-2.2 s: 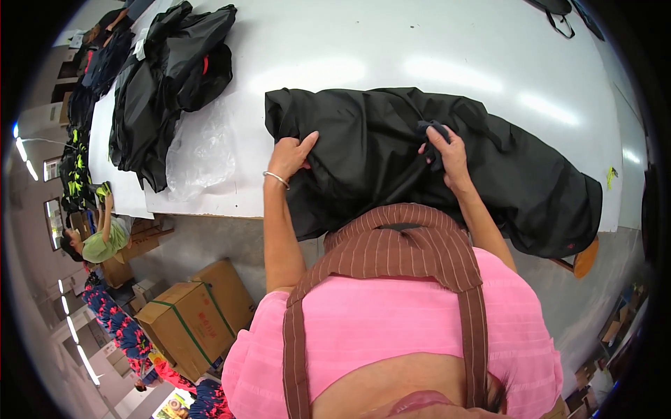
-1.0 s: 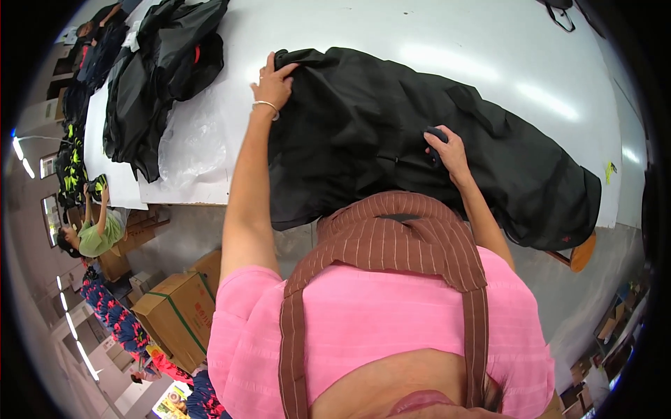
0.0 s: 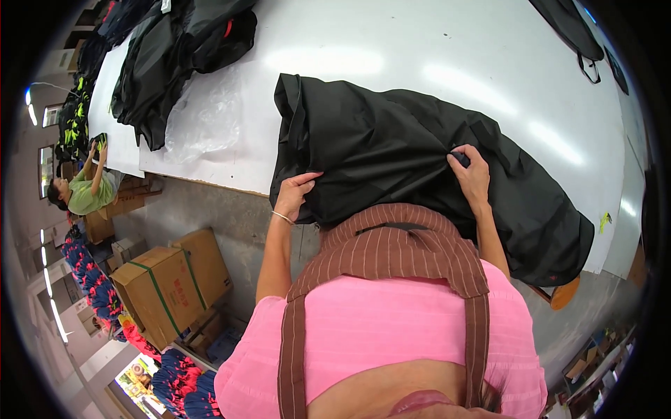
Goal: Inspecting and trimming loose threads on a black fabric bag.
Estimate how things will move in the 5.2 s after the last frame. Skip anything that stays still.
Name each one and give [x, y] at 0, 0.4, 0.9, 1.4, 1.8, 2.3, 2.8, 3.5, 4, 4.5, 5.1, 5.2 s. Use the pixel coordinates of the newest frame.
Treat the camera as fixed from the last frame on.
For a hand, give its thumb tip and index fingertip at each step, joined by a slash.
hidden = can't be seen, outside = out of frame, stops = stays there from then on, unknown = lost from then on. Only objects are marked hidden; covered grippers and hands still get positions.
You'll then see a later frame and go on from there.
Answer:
long black fabric bag: [419, 157] [423, 159] [435, 165] [433, 166] [427, 164] [422, 160] [400, 159] [400, 161] [416, 161] [433, 160] stops
small dark blue cloth: [460, 158] [460, 163] [463, 169] [460, 176] [458, 175] [465, 158] [377, 107] [376, 106] [377, 109] [495, 145] [488, 162] [487, 164]
left hand: [312, 183]/[318, 172] [304, 172]/[311, 161] [342, 135]/[343, 135] [363, 123]/[363, 109] [362, 124]/[368, 106] [367, 112]/[370, 110] [369, 105]/[367, 109] [371, 104]/[369, 110] [367, 105]/[363, 111] [371, 113]/[364, 98] [354, 153]/[355, 133] [353, 154]/[362, 135]
right hand: [451, 155]/[456, 153] [454, 159]/[458, 156] [456, 165]/[460, 161] [455, 173]/[459, 167] [454, 173]/[454, 163] [456, 158]/[461, 145] [374, 115]/[373, 105] [381, 113]/[378, 105] [381, 114]/[383, 110] [487, 147]/[493, 131] unknown

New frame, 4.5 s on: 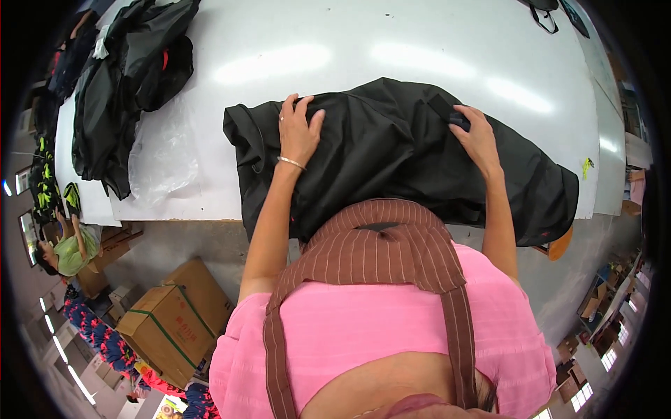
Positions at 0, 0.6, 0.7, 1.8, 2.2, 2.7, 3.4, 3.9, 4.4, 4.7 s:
long black fabric bag: [396, 149] [396, 152] [395, 152] [374, 164] [371, 161] [398, 152] [423, 158] [415, 155] [410, 154] [400, 150]
small dark blue cloth: [458, 119] [455, 137] [454, 139] [356, 144] [358, 135] [318, 131] [442, 115] [421, 106] [421, 111] [409, 106]
left hand: [322, 115]/[312, 101] [314, 159]/[311, 139] [313, 161]/[318, 141] [335, 174]/[339, 167] [333, 168]/[330, 160] [318, 162]/[319, 151] [417, 149]/[423, 125] [418, 149]/[427, 129] [409, 149]/[418, 132] [411, 149]/[420, 133]

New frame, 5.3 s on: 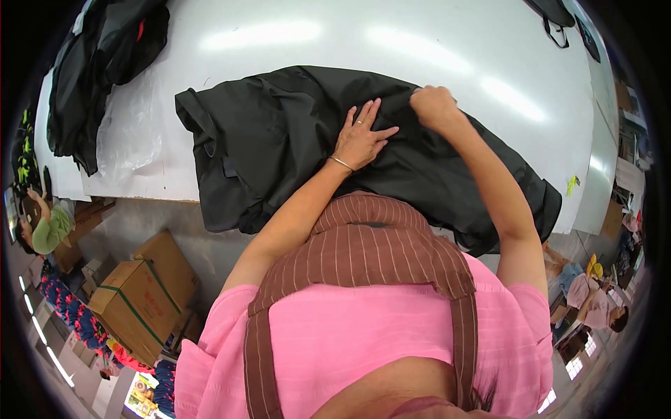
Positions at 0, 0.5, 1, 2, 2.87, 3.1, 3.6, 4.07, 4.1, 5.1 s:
long black fabric bag: [369, 138] [385, 142] [400, 148] [389, 146] [402, 152] [411, 157] [420, 163] stops
small dark blue cloth: [416, 105] [412, 142] [432, 133] [417, 104] [468, 153] [467, 154] [475, 130] [458, 134] [454, 140] [466, 145]
left hand: [384, 141]/[397, 129] [379, 126]/[392, 111] [391, 117]/[410, 105] [401, 106]/[399, 103] [374, 96]/[386, 101] [457, 132]/[448, 127] [458, 150]/[454, 147] [450, 154]/[451, 153] [450, 154]/[451, 153] [445, 144]/[442, 135]
right hand: [416, 108]/[413, 108] [406, 146]/[412, 139] [426, 134]/[431, 130] [417, 107]/[421, 102] [462, 152]/[467, 146] [462, 153]/[466, 146] [476, 135]/[475, 129] [461, 136]/[457, 134] [460, 138]/[457, 136] [468, 147]/[470, 147]

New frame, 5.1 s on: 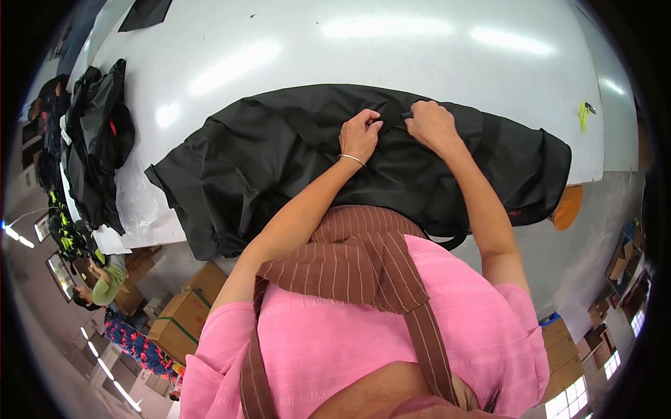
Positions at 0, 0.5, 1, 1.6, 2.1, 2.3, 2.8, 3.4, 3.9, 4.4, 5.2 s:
long black fabric bag: [359, 155] [359, 154] [360, 153] [352, 151] [363, 150] [368, 150] [373, 156] [365, 147] [335, 143] [331, 152] [379, 150]
small dark blue cloth: [409, 115] [396, 109] [394, 106] [419, 113] [400, 104] [453, 125] [481, 206] [479, 177] [485, 159] [484, 159] [480, 177]
left hand: [381, 124]/[375, 115] [385, 115]/[383, 106] [385, 105]/[382, 113] [396, 88]/[391, 85] [396, 89]/[391, 90] [374, 111]/[377, 99] [340, 107]/[341, 89] [300, 140]/[303, 121] [257, 194]/[251, 183] [240, 164]/[236, 155] [349, 181]/[356, 170]
right hand: [409, 117]/[416, 115] [398, 109]/[399, 102] [398, 106]/[395, 99] [407, 111]/[413, 105] [399, 105]/[401, 97] [447, 124]/[454, 119] [482, 195]/[487, 183] [480, 164]/[479, 160] [482, 147]/[479, 142] [481, 148]/[478, 142] [479, 164]/[475, 159]

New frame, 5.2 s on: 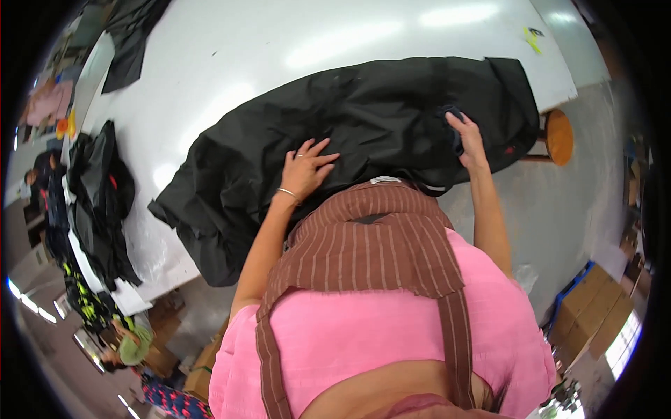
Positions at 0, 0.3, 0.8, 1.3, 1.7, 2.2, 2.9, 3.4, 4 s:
long black fabric bag: [351, 131] [372, 125] [390, 117] [387, 115] [385, 116] [384, 120] [379, 120] stops
small dark blue cloth: [454, 126] [446, 142] [471, 114] [449, 121] [455, 95] [462, 114] [446, 125] [454, 124] [440, 124]
left hand: [332, 167]/[336, 156] [416, 111]/[412, 116] [438, 100]/[435, 118] [434, 98]/[434, 113] [437, 109]/[430, 127] [431, 104]/[428, 122] [428, 138]/[435, 133] [424, 116]/[440, 108] [429, 125]/[420, 101]
right hand: [448, 113]/[443, 112] [442, 131]/[440, 124] [469, 101]/[465, 103] [444, 112]/[446, 113] [451, 85]/[453, 90] [454, 103]/[453, 104] [432, 129]/[447, 115] [449, 128]/[442, 125] [434, 127]/[424, 120]

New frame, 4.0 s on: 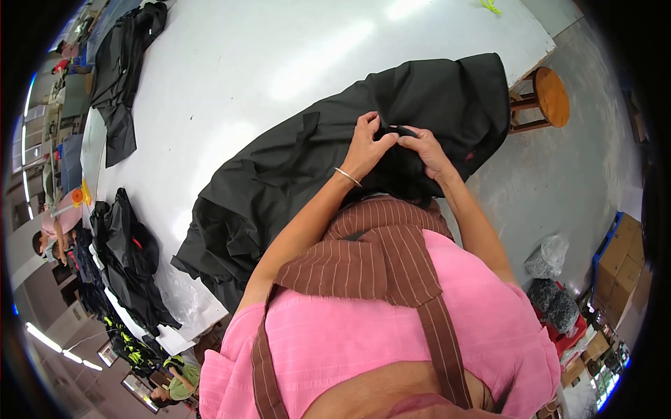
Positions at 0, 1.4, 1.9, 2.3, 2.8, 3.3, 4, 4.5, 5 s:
long black fabric bag: [341, 149] [343, 150] [327, 162] [296, 158] [283, 156] [284, 174] [310, 156] [310, 150] [305, 156]
small dark blue cloth: [405, 133] [463, 94] [438, 81] [441, 26] [370, 18] [385, 96] [369, 160] [354, 165] [396, 94]
left hand: [393, 139]/[381, 115] [286, 137]/[269, 124] [240, 190]/[220, 176] [173, 200]/[165, 205] [163, 219]/[154, 222] [201, 208]/[191, 192] [289, 122]/[288, 116] [344, 108]/[319, 89] [332, 115]/[325, 108]
right hand: [399, 139]/[389, 134] [462, 103]/[457, 66] [430, 92]/[424, 61] [431, 29]/[435, 20] [372, 28]/[362, 9] [380, 109]/[375, 81] [371, 172]/[357, 158] [363, 177]/[344, 170] [390, 98]/[385, 85]

